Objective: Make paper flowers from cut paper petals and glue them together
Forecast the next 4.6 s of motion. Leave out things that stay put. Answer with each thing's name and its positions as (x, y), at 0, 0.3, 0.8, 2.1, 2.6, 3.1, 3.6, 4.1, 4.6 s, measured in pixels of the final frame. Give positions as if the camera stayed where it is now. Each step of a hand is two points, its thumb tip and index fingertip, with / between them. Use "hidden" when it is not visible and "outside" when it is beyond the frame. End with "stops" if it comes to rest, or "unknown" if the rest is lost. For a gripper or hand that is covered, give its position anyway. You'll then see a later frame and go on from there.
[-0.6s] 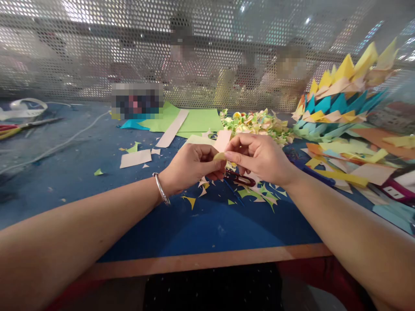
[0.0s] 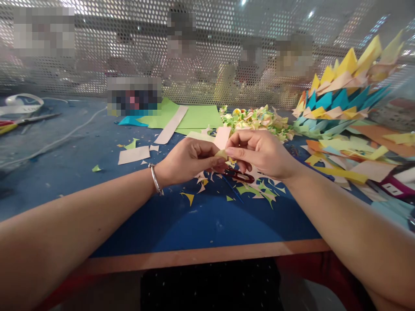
pink paper petal: hidden hidden hidden (193, 172) (193, 174) (210, 151) (216, 150) stops
left hand: (226, 161)/(223, 168) (225, 160)/(220, 169) (225, 160)/(215, 170) (204, 162)/(197, 159) (196, 170)/(190, 170) (213, 147)/(211, 140) (220, 147)/(215, 144) (221, 154)/(216, 145) (221, 156)/(215, 145)
right hand: (222, 153)/(230, 156) (221, 153)/(229, 158) (221, 154)/(230, 157) (221, 178)/(226, 179) (221, 180)/(226, 178) (219, 165)/(218, 160) (222, 159)/(225, 162) (218, 157)/(229, 158) (217, 157)/(228, 158)

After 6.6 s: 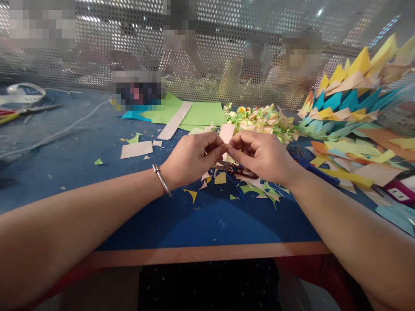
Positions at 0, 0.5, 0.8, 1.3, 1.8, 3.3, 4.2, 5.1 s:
left hand: (225, 149)/(222, 156) (225, 148)/(222, 156) (224, 147)/(220, 156) (222, 156)/(217, 160) (228, 156)/(227, 151) (228, 150)/(230, 150) (227, 148)/(227, 148) (230, 151)/(222, 143)
right hand: (222, 158)/(232, 157) (222, 157)/(233, 158) (227, 155)/(236, 158) (232, 158)/(239, 160) (234, 162)/(240, 163) (230, 153)/(231, 155) (227, 150)/(231, 152) (224, 153)/(228, 152)

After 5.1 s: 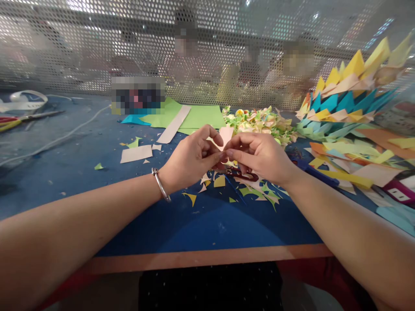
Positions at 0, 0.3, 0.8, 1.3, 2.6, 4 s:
yellow paper petal: (220, 181) (220, 181) (220, 181) hidden (223, 152) (221, 144)
left hand: (228, 155)/(220, 147) (232, 157)/(226, 157) (231, 158)/(227, 166) (225, 182)/(222, 178) (222, 154)/(214, 148) (222, 149)/(210, 140)
right hand: (223, 156)/(226, 155) (224, 151)/(228, 154) (224, 151)/(229, 155) (229, 149)/(233, 154) (227, 155)/(229, 156) (225, 151)/(230, 155)

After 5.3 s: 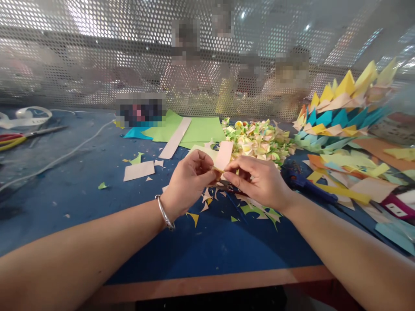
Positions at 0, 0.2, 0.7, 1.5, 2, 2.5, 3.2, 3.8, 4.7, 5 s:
light green paper petal: hidden hidden hidden hidden (227, 167) (219, 161) (221, 162) (223, 164) (229, 171) (232, 174)
blue hot glue gun: (307, 187) (307, 187) (307, 187) (307, 187) (307, 187) (307, 187) (307, 187) (311, 185) (302, 198) (289, 196)
left hand: (221, 173)/(210, 168) (225, 173)/(214, 169) (226, 171)/(218, 166) (227, 172)/(219, 166) (231, 174)/(224, 168) (220, 168)/(213, 164) (220, 169)/(214, 165) (222, 171)/(215, 167) (226, 177)/(217, 173) (230, 181)/(220, 177)
right hand: (225, 176)/(227, 177) (227, 172)/(229, 178) (230, 167)/(233, 176) (225, 173)/(228, 178) (227, 172)/(229, 176) (244, 157)/(248, 162) (303, 188)/(303, 180) (312, 192)/(310, 179) (286, 210)/(289, 214) (280, 210)/(277, 208)

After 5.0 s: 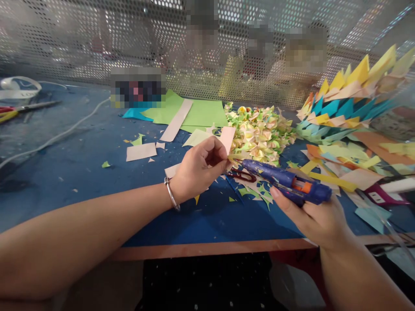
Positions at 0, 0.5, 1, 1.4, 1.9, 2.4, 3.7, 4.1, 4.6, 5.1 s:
light green paper petal: (233, 158) (234, 158) (235, 159) (234, 158) (228, 154) (228, 155) (225, 159) (226, 160) (227, 161) (230, 158)
blue hot glue gun: (285, 180) (282, 183) (284, 184) (287, 184) (319, 164) (301, 171) (305, 176) stops
left hand: (231, 165)/(222, 160) (231, 166)/(223, 161) (232, 166)/(223, 162) (230, 163)/(222, 160) (228, 160)/(217, 152) (228, 160)/(219, 153) (227, 161)/(224, 154) (228, 167)/(228, 159) (229, 163)/(226, 161) (228, 159)/(224, 153)
right hand: (274, 192)/(272, 190) (272, 193)/(272, 194) (274, 193)/(273, 190) (274, 193)/(278, 196) (306, 171)/(312, 167) (295, 174)/(299, 166) (232, 163)/(232, 168) (232, 164)/(231, 168) (235, 165)/(235, 168) (237, 162)/(239, 170)

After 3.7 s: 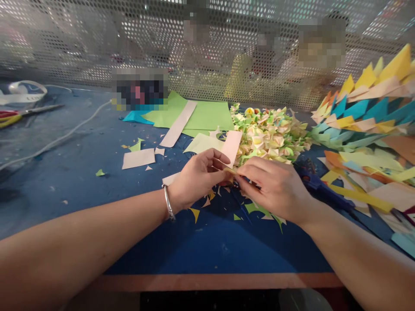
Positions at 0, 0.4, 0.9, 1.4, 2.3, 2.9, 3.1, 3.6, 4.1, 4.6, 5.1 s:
light green paper petal: (230, 171) (231, 172) (233, 173) (236, 171) (237, 172) (241, 171) (241, 171) (241, 172) (240, 171) stops
left hand: (233, 174)/(229, 165) (233, 181)/(234, 171) (235, 176)/(232, 174) (234, 172)/(229, 164) (235, 171)/(233, 166) (239, 174)/(236, 174) (240, 178)/(236, 175) (240, 178)/(237, 177) (240, 179)/(235, 175) (239, 178)/(236, 177) (236, 181)/(229, 177)

